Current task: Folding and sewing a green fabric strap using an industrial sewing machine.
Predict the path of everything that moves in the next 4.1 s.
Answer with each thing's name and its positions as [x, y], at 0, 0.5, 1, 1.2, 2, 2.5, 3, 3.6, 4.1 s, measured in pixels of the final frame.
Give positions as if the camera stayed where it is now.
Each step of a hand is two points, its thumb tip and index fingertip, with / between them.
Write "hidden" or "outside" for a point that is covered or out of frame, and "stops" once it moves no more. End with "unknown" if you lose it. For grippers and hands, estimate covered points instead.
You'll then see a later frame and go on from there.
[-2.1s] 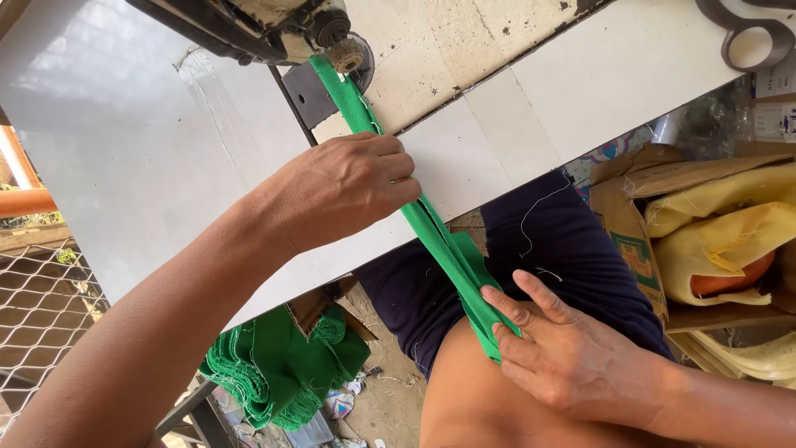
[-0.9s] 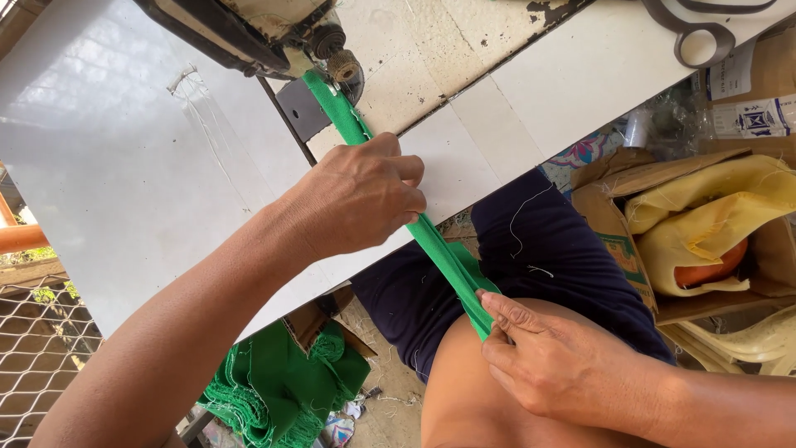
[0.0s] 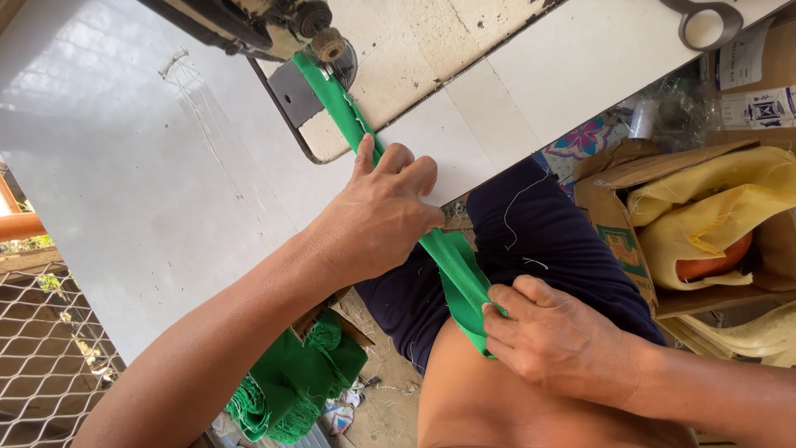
left hand: [417, 217]/[435, 233] [446, 246]/[431, 254] [444, 240]/[446, 259] [459, 262]/[458, 280] [468, 265]/[485, 272] [351, 126]/[353, 122] [346, 112]/[344, 132] [333, 111]/[352, 120] [357, 131]/[339, 102]
right hand: [494, 325]/[502, 330] [501, 326]/[506, 335] [503, 323]/[512, 333] [501, 325]/[512, 336] [491, 335]/[490, 328] [491, 335]/[486, 332] [489, 339]/[489, 335] [477, 350]/[477, 345] [471, 347]/[471, 346]

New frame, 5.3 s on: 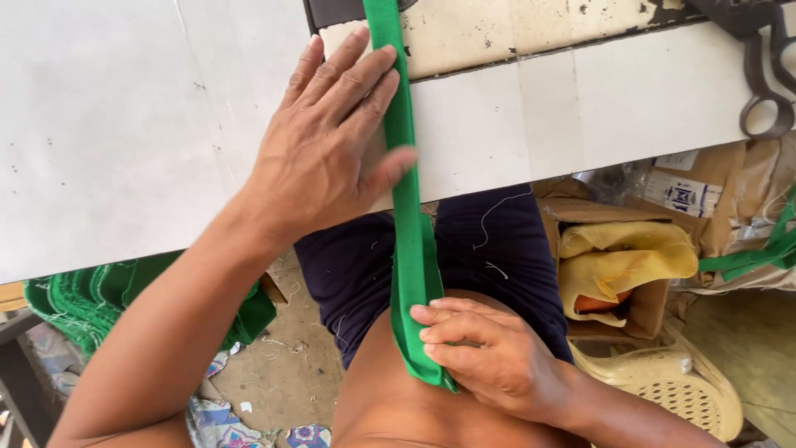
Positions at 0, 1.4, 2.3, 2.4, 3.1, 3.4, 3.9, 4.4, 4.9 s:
green fabric strap: [407, 193] [410, 183] [410, 190] [407, 194] [404, 141] [399, 134] [410, 133] [400, 110] [392, 93]
left hand: [420, 154]/[396, 73] [419, 146]/[411, 87] [426, 162]/[414, 89] [425, 157]/[419, 87] [421, 145]/[412, 63] [406, 93]/[400, 8] [418, 138]/[395, 75] [415, 133]/[409, 88] [402, 92]/[394, 67]
right hand: [435, 361]/[430, 354] [436, 348]/[431, 339] [454, 306]/[448, 297] [453, 305]/[450, 296] [436, 285]/[427, 279] [425, 237]/[419, 241] [455, 234]/[439, 240] [424, 210]/[415, 202] [410, 152]/[399, 154]

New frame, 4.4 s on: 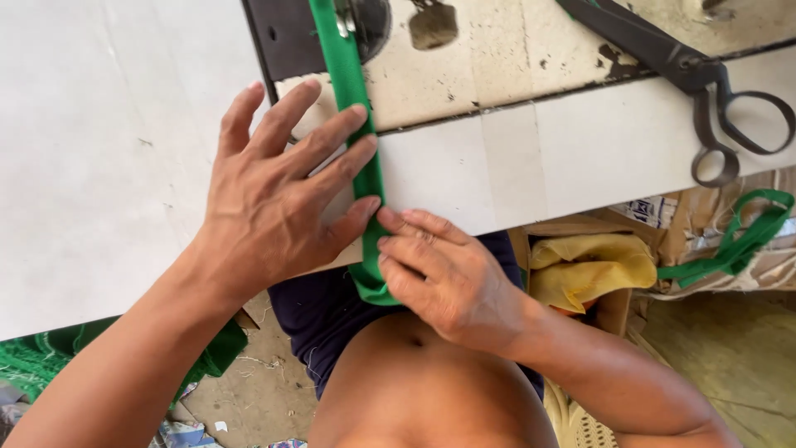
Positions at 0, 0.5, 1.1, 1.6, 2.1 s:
green fabric strap: [364, 162] [355, 147] [356, 150] [357, 135] [361, 137]
left hand: [379, 191]/[371, 147] [364, 152]/[355, 126] [359, 107]/[348, 97] [339, 46]/[341, 33] [353, 356]/[349, 340]
right hand: [389, 273]/[380, 262] [373, 218]/[363, 215] [379, 149]/[361, 144] [386, 71]/[366, 70] [427, 299]/[424, 283]

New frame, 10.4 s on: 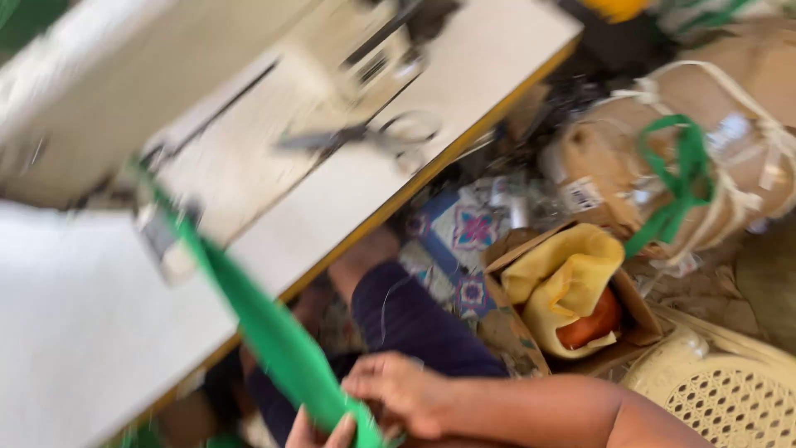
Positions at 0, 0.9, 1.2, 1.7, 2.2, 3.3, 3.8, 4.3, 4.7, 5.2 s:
green fabric strap: [271, 330] [281, 341] [283, 344] [256, 365] [255, 362] [259, 358] [258, 359] [240, 356] [255, 343] [250, 327]
left hand: [351, 418]/[339, 390] [297, 438]/[307, 445] [315, 436]/[313, 447] outside outside outside outside outside [246, 340]/[228, 366] [253, 341]/[231, 362]
right hand: [342, 387]/[352, 391] [339, 420]/[346, 423] [335, 428]/[348, 431] [302, 445]/outside outside outside outside outside [318, 429]/[300, 436] [319, 423]/[303, 419]

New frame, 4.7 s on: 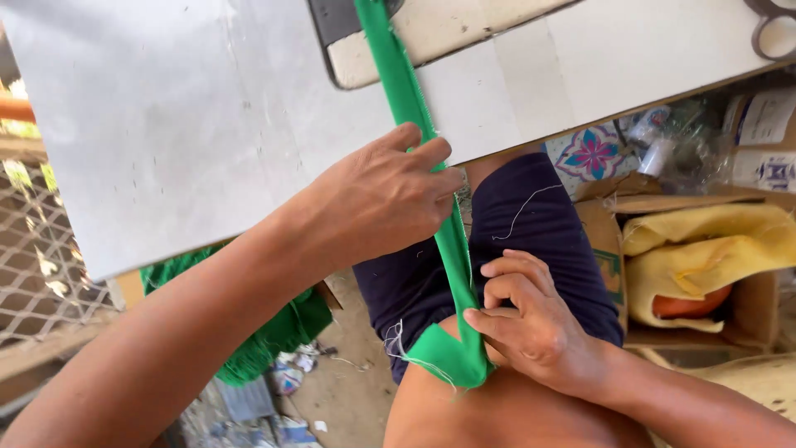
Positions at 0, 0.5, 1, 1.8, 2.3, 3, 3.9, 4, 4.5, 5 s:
green fabric strap: [440, 199] [439, 177] [435, 160] [435, 164] [434, 167] [433, 170] [439, 166] [441, 168] [441, 175] [446, 178]
left hand: [437, 191]/[409, 215] [451, 198]/[418, 212] [479, 215]/[435, 233] [460, 235]/[447, 245] [479, 243]/[459, 252] [463, 252]/[455, 265] [418, 122]/[423, 120] [424, 122]/[405, 130] [423, 165]/[444, 156] [433, 158]/[421, 157]
right hand: [481, 317]/[465, 318] [490, 313]/[478, 304] [488, 309]/[490, 308] [496, 316]/[480, 292] [504, 312]/[486, 309] [497, 322]/[498, 327] [493, 313]/[489, 310] [497, 310]/[488, 312] [496, 312]/[492, 316] [496, 314]/[499, 329]

